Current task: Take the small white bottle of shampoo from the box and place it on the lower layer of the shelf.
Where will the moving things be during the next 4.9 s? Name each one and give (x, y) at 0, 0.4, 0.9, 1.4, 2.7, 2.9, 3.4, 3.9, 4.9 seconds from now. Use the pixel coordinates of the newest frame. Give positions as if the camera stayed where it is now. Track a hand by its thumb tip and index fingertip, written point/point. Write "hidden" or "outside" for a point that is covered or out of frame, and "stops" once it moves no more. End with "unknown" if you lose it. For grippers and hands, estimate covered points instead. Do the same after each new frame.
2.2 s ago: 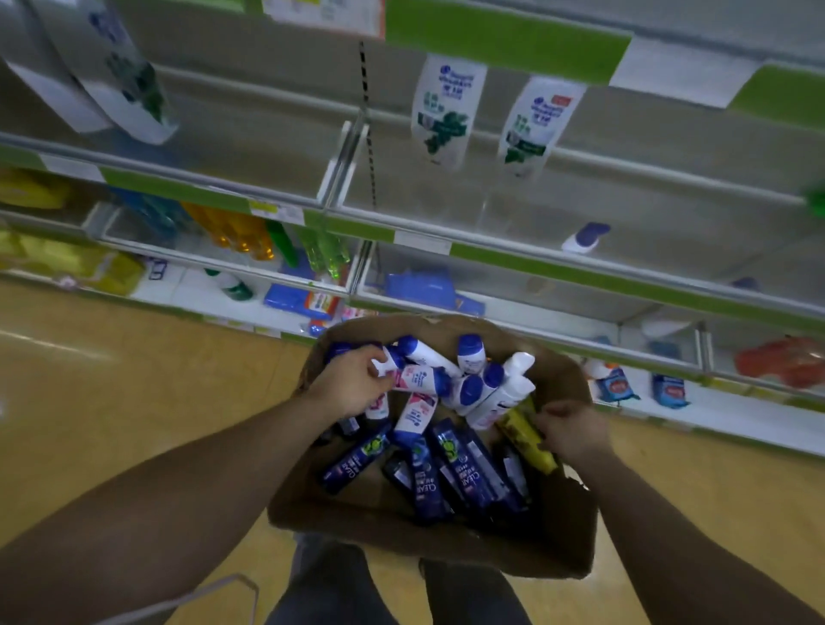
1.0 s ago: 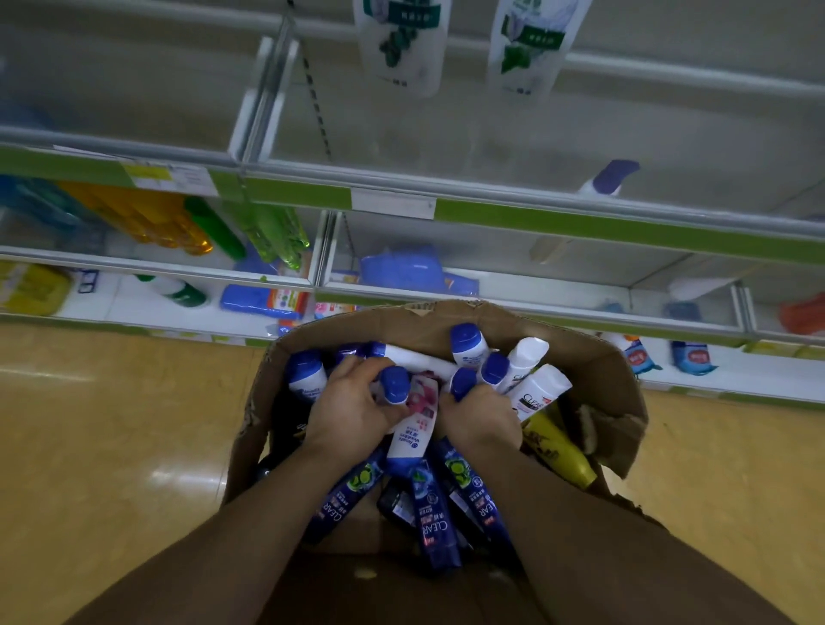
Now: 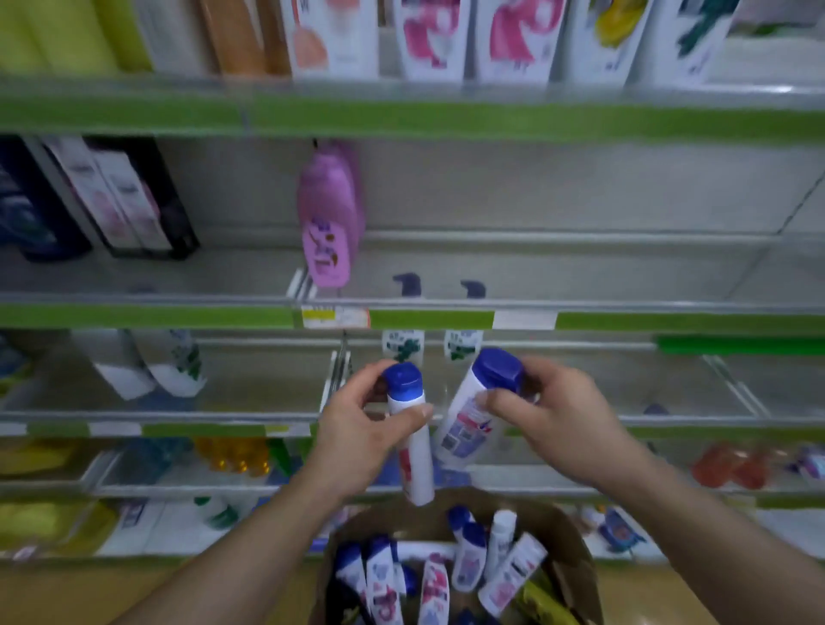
small white shampoo bottle with blue cap: (474, 410) (433, 243) (397, 227) (393, 224) (379, 200) (375, 196) (375, 196) (375, 196) hidden
small white shampoo bottle with blue cap: (411, 433) (354, 322) (321, 319) (324, 314) (247, 333) (260, 310) (356, 256) (400, 224) (380, 216)
left hand: (431, 413)/(417, 375) (377, 291)/(350, 253) (336, 283)/(309, 249) (338, 282)/(312, 252) (255, 309)/(229, 281) (270, 279)/(248, 257) (387, 218)/(340, 198) (325, 258)/(310, 244) (280, 289)/(274, 262)
right hand: (485, 396)/(497, 397) (435, 198)/(447, 222) (388, 193)/(411, 208) (403, 266)/(392, 236) (374, 217)/(396, 207) (381, 212)/(407, 197) (357, 294)/(365, 271) (393, 240)/(400, 226) (378, 220)/(390, 209)

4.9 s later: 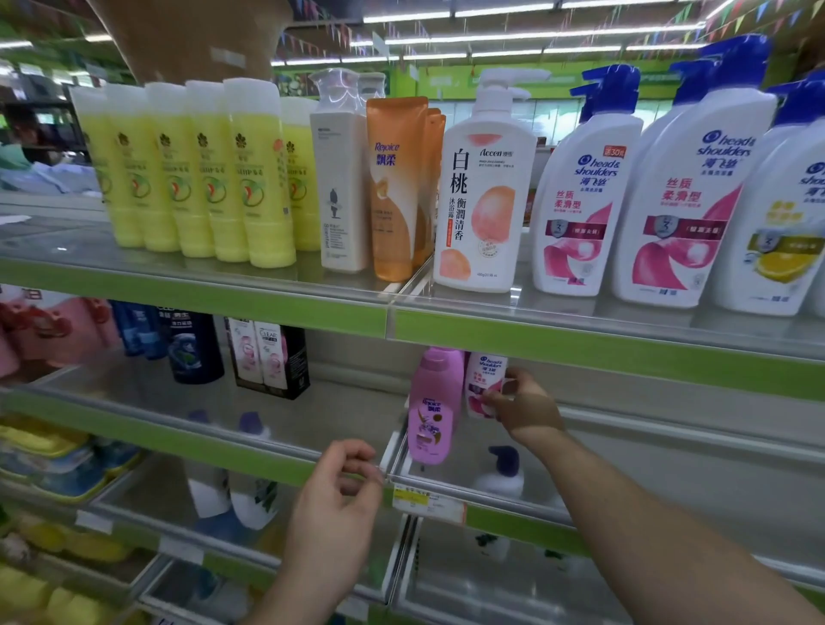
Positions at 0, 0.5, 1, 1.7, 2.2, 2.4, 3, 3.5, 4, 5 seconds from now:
right hand: (484, 390)/(496, 377) outside outside outside outside outside outside outside outside unknown

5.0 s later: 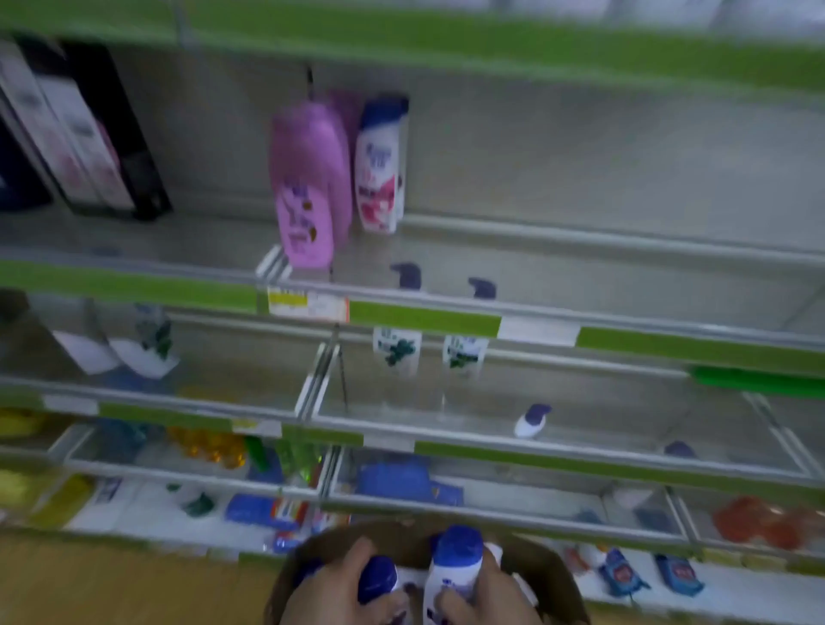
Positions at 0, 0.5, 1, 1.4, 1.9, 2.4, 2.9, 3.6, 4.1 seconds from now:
white and pink shampoo bottle with blue cap: (445, 575) (539, 503) (756, 355) (544, 203) (370, 173) (350, 167) (356, 171) (355, 166) (302, 100)
white shampoo bottle with blue cap and dark pink swirl: (378, 559) (408, 470) (500, 366) (369, 347) (102, 288) (92, 308) (86, 296) (115, 276) (215, 250)

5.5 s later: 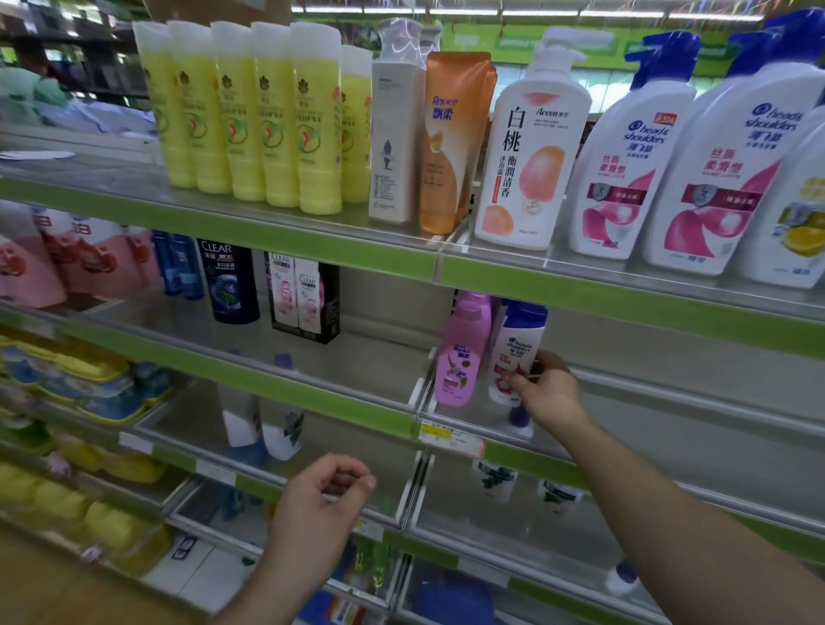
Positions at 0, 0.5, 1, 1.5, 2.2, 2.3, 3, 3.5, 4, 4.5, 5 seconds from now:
white shampoo bottle with blue cap and dark pink swirl: (516, 353) (511, 353) (509, 352) (504, 350) (498, 355) stops
left hand: (370, 482)/(373, 478) (384, 492)/(387, 483) (397, 503)/(401, 501) (389, 521)/(387, 511) (392, 510)/(392, 504) (395, 514)/(397, 511) outside outside outside outside outside
right hand: (508, 373)/(517, 359) (506, 376)/(520, 358) (503, 376)/(518, 361) (486, 398)/(504, 366) (492, 394)/(509, 377) (497, 394)/(516, 380) outside outside outside outside outside

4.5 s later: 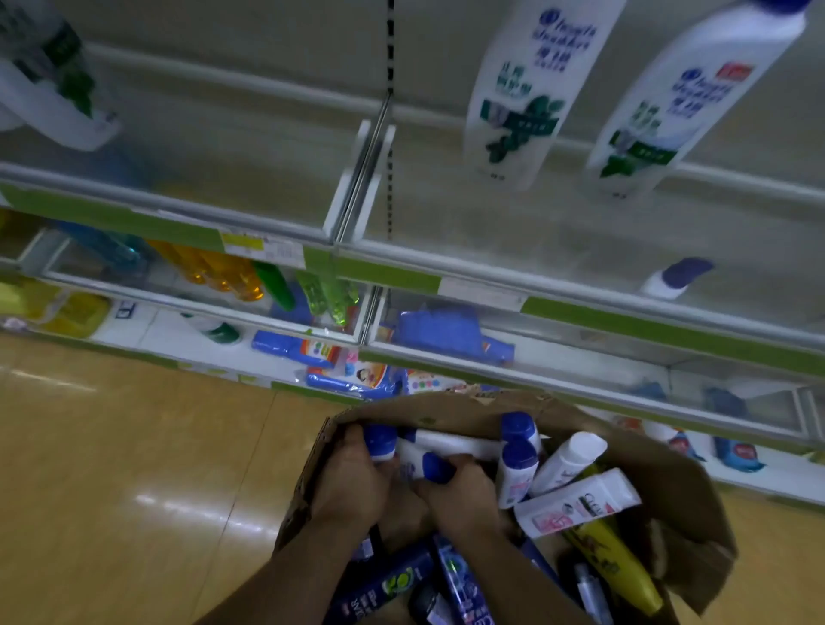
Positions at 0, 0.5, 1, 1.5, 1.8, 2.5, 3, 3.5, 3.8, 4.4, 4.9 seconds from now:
white shampoo bottle with blue cap and dark pink swirl: (423, 463) (481, 465) (763, 491) hidden hidden hidden hidden outside outside hidden hidden
white and pink shampoo bottle with blue cap: (380, 448) (415, 445) (533, 430) hidden hidden hidden hidden hidden hidden hidden hidden
left hand: (397, 446)/(365, 420) (453, 464)/(418, 414) unknown
right hand: (415, 479)/(429, 464) (450, 477)/(471, 453) unknown

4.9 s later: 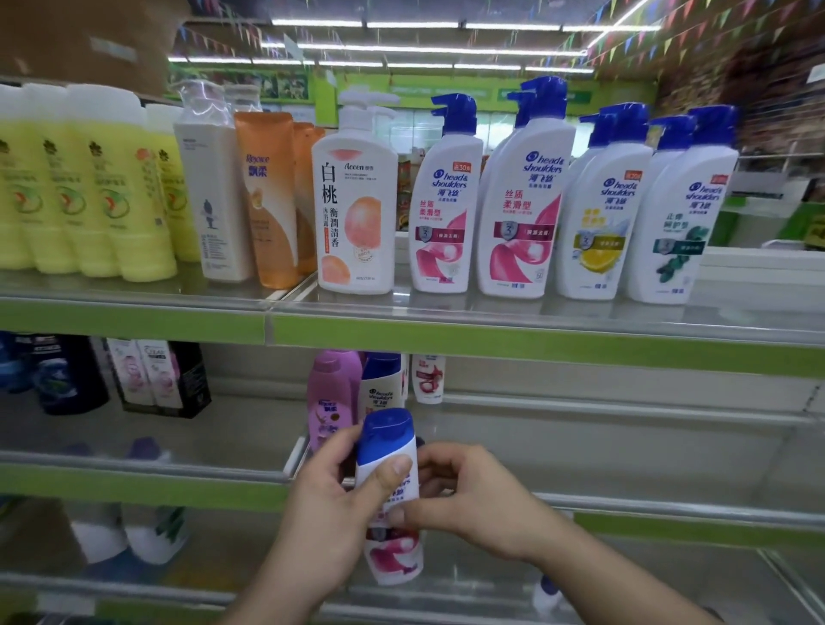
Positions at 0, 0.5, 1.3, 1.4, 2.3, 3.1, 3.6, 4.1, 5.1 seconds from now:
white and pink shampoo bottle with blue cap: (389, 497) (440, 416) (429, 382) stops
left hand: (413, 464)/(397, 426) (332, 497)/(340, 479) (306, 548)/(309, 536) (305, 550)/(309, 538) (320, 575)/(322, 568) outside outside outside outside
right hand: (388, 516)/(389, 477) (436, 421)/(443, 411) (423, 378)/(428, 373) (421, 376)/(430, 369) (437, 400)/(446, 392) outside outside outside outside

